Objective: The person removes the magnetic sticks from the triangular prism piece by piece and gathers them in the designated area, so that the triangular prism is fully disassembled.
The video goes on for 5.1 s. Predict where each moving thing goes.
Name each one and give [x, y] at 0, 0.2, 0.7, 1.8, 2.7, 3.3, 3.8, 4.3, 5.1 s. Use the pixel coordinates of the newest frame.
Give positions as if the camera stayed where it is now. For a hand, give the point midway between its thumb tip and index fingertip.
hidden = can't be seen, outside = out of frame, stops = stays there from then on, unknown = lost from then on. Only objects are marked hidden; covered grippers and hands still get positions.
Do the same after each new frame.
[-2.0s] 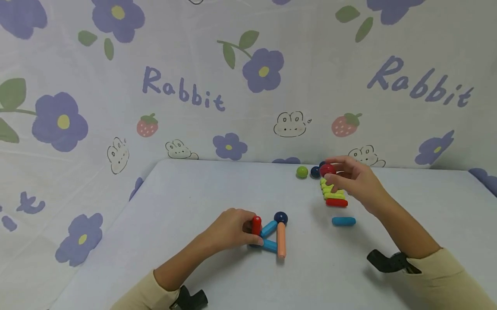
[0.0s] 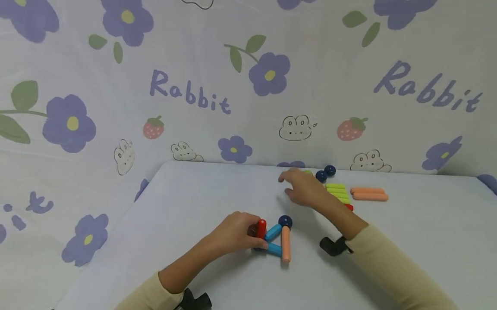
long orange magnetic stick: [286, 244] [286, 244] [285, 245] [303, 214] [312, 201] [364, 191] [375, 209] [372, 202] [372, 202]
dark blue magnetic ball: [285, 222] [285, 222] [284, 221] [293, 237] [289, 210] stops
short blue magnetic stick: [273, 232] [273, 232] [273, 232] [278, 234] [273, 207] stops
right hand: [285, 186] [290, 218] [286, 239] [299, 217] [308, 204] [359, 194] [369, 203] [370, 198] [350, 195]

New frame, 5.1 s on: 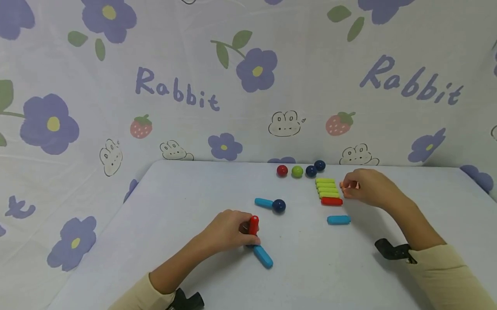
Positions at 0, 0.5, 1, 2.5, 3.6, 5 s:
dark blue magnetic ball: [279, 206] [279, 206] [283, 208] [319, 165] hidden [330, 170]
short blue magnetic stick: [264, 202] [264, 202] [270, 202] [244, 199] [244, 199] [253, 203]
right hand: [339, 189] [299, 200] [280, 209] [312, 166] [305, 162] [257, 198]

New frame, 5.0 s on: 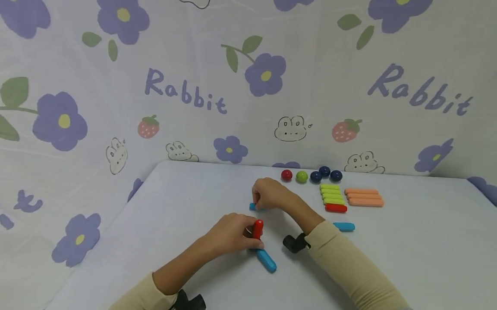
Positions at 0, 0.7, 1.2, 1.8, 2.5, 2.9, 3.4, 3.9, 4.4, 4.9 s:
short blue magnetic stick: [257, 207] [289, 227] [301, 232] [339, 219] stops
short red magnetic stick: [258, 229] [258, 229] [258, 229] [258, 229] [258, 229] [258, 229] [258, 229] [262, 238] [271, 235] [328, 204]
right hand: [261, 202] [288, 221] [301, 227] [332, 211] [336, 219] [334, 220] [313, 222] [264, 235] [272, 235] [323, 206]

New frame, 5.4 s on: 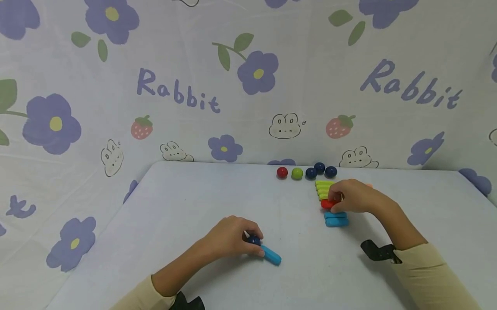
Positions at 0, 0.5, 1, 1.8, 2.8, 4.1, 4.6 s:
short blue magnetic stick: [271, 255] [271, 255] [271, 255] [270, 252] [323, 251] [336, 232] [332, 225]
right hand: [326, 203] [327, 212] [325, 212] [276, 243] [323, 243] [334, 227] [330, 223]

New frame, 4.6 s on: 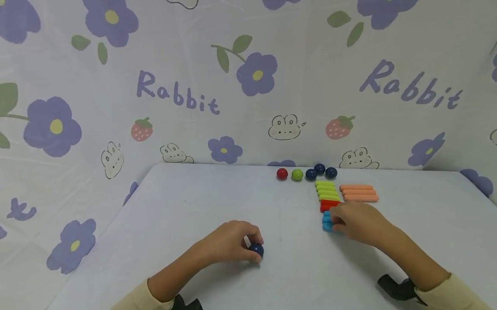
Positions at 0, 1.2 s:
dark blue magnetic ball: [256, 251] [350, 161]
left hand: [264, 246] [279, 235]
right hand: [330, 224] [341, 163]

